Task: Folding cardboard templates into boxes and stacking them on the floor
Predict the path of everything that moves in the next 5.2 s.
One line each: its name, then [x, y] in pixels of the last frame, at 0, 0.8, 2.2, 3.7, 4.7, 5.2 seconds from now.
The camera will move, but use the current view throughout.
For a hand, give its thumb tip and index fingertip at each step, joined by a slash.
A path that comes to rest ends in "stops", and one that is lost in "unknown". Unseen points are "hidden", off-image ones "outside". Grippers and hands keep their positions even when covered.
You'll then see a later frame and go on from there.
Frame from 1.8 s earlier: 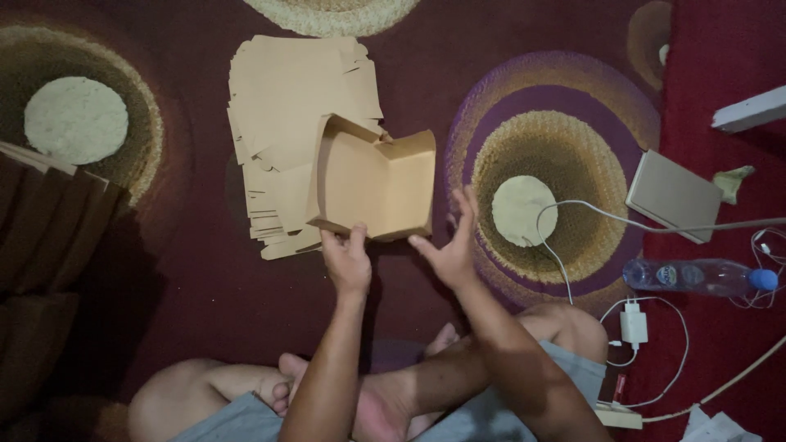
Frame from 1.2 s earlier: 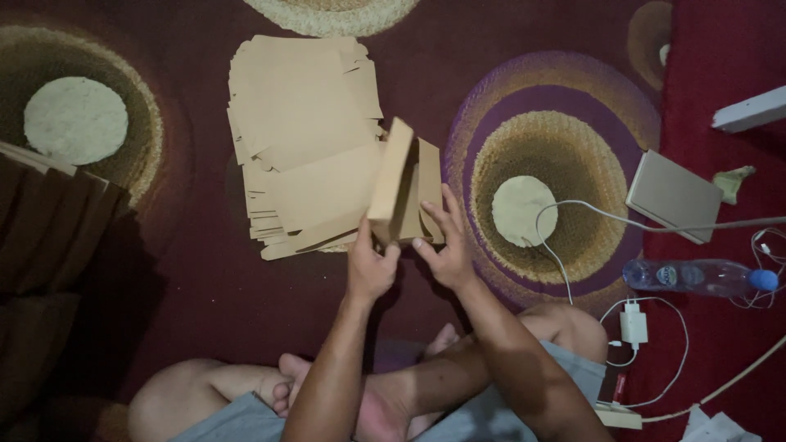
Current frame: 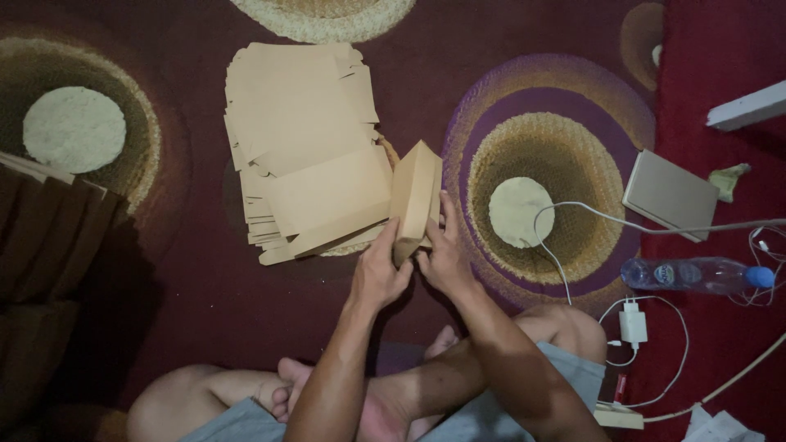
folded brown cardboard box: [415, 200] [406, 197] [405, 194] [427, 206] [409, 203] [432, 213]
left hand: [407, 263]/[397, 217] [401, 261]/[392, 231] [419, 251]/[384, 208] [395, 260]/[411, 221] [386, 229]/[346, 203] [344, 229]/[364, 219]
right hand: [421, 246]/[416, 209] [402, 254]/[410, 211] [409, 264]/[418, 210] [461, 213]/[471, 193] [445, 216]/[484, 183] [469, 209]/[455, 199]

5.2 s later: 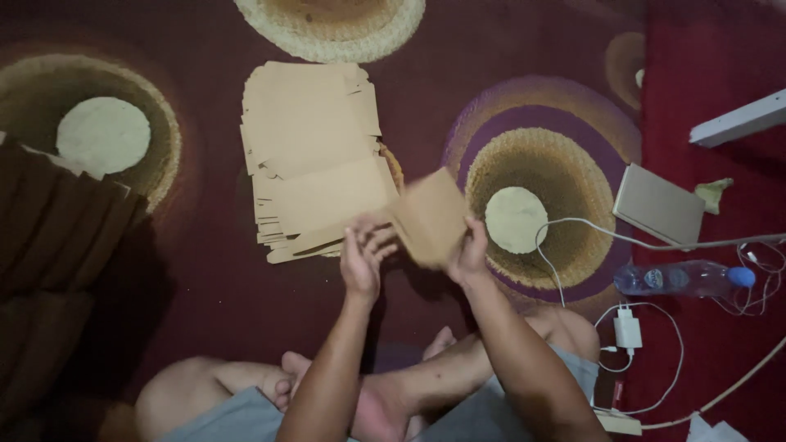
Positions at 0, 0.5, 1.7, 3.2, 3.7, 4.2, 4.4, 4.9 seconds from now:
folded brown cardboard box: [431, 217] [422, 308] [423, 312] [377, 268] [288, 295] hidden hidden hidden
left hand: [348, 229]/[367, 221] [388, 245]/[395, 251] [385, 264]/[393, 266] [350, 299]/[329, 290] [299, 321]/[266, 304] unknown
right hand: [466, 213]/[453, 205] [419, 259]/[396, 251] [409, 274]/[402, 286] [411, 244]/[411, 229] [430, 244]/[408, 233] [320, 401]/[320, 402] outside unknown

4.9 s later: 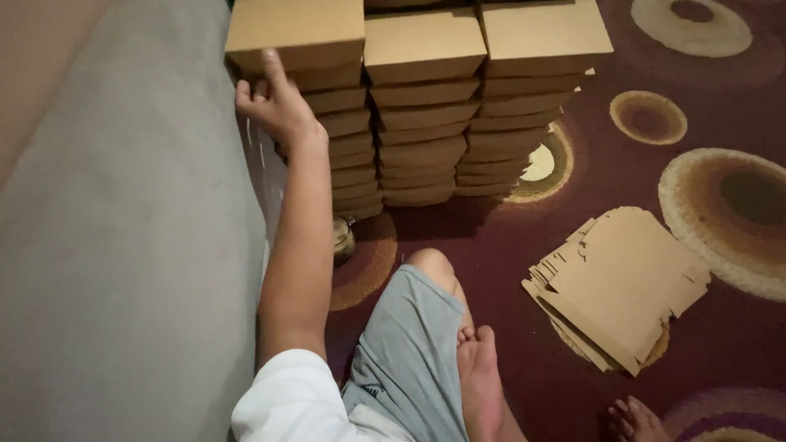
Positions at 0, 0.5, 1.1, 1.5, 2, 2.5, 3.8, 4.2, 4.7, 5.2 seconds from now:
left hand: [268, 63]/[244, 81] [326, 54]/[317, 51] [451, 192]/[449, 188] [574, 339]/[600, 317] [575, 324]/[589, 314] [558, 320]/[587, 315] [564, 346]/[586, 331] [568, 345]/[589, 331] [569, 343]/[586, 329] [563, 339]/[579, 324]

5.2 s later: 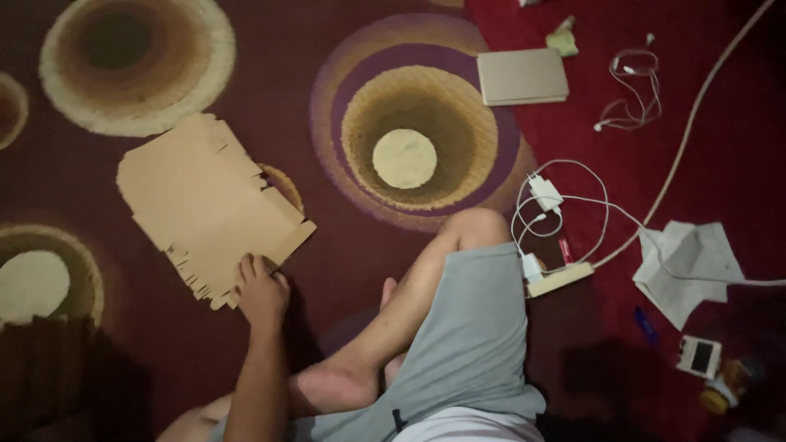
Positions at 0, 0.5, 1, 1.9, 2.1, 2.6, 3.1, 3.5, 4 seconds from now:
flat brown cardboard template: [211, 206] [211, 206] [222, 205] [178, 223] [10, 251] [266, 228] [268, 226] [277, 218] [281, 217]
left hand: [278, 277]/[260, 259] [286, 285]/[269, 268] [279, 277]/[255, 259] [167, 277]/[164, 273] [124, 320]/[110, 325] [313, 275]/[308, 274] [316, 268]/[322, 264] [281, 289]/[259, 293] [277, 284]/[276, 278]
right hand: [557, 265]/[554, 266] [440, 319]/[426, 295] [347, 295]/[340, 283] [348, 305]/[341, 293] [348, 304]/[341, 292] [340, 262]/[337, 248] [333, 221]/[334, 209] [345, 215]/[339, 198] [331, 220]/[327, 214]

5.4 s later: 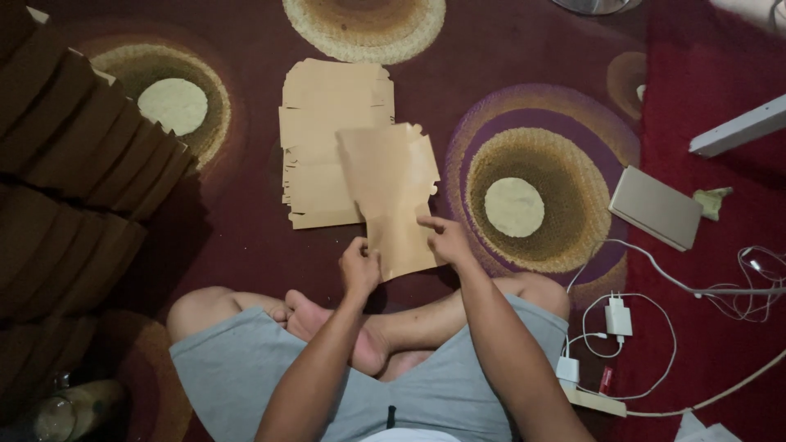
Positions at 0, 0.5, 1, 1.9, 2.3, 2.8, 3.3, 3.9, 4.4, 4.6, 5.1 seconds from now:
flat brown cardboard template: [393, 199] [394, 181] [406, 184] [408, 184] [407, 184] [408, 184] [407, 182] [404, 182] stops
left hand: [374, 252]/[373, 245] [369, 243]/[364, 231] [416, 271]/[405, 256] [394, 250]/[391, 252] [388, 245]/[376, 242] [379, 239]/[373, 239] [393, 248]/[385, 239] [394, 249]/[393, 236] [406, 255]/[400, 236] [391, 245]/[361, 223] [353, 231]/[327, 225]
right hand: [433, 241]/[418, 220] [434, 232]/[422, 210] [420, 228]/[416, 213] [415, 237]/[414, 216] [413, 236]/[414, 216] [412, 236]/[415, 216] [410, 237]/[415, 215] [409, 249]/[411, 209] [408, 245]/[410, 213] [408, 247]/[410, 214] [419, 249]/[411, 216]

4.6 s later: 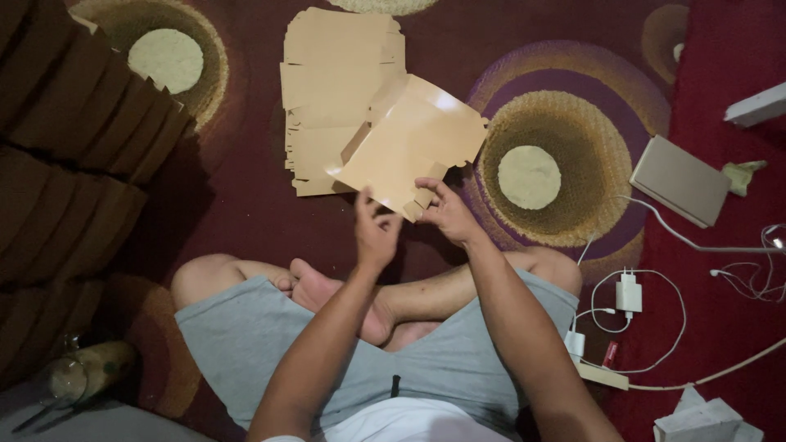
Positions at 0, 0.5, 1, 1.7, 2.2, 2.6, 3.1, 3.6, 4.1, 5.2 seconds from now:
flat brown cardboard template: [411, 145] [407, 144] [409, 145] [405, 148] [381, 132] [390, 143] [378, 154] [376, 151] stops
left hand: [397, 215]/[365, 190] [358, 199]/[331, 192] [367, 202]/[365, 200] [404, 215]/[395, 204] [407, 216]/[392, 203] [398, 212]/[398, 211] [398, 217]/[398, 216] [420, 238]/[412, 220] [403, 224]/[394, 213] [396, 220]/[391, 214]
right hand: [415, 217]/[418, 182] [426, 220]/[418, 184] [420, 210]/[422, 186] [404, 234]/[398, 191] [401, 231]/[392, 202] [403, 237]/[405, 184] [398, 218]/[408, 204] [412, 209]/[413, 206] [414, 207]/[417, 204] [405, 225]/[407, 223]

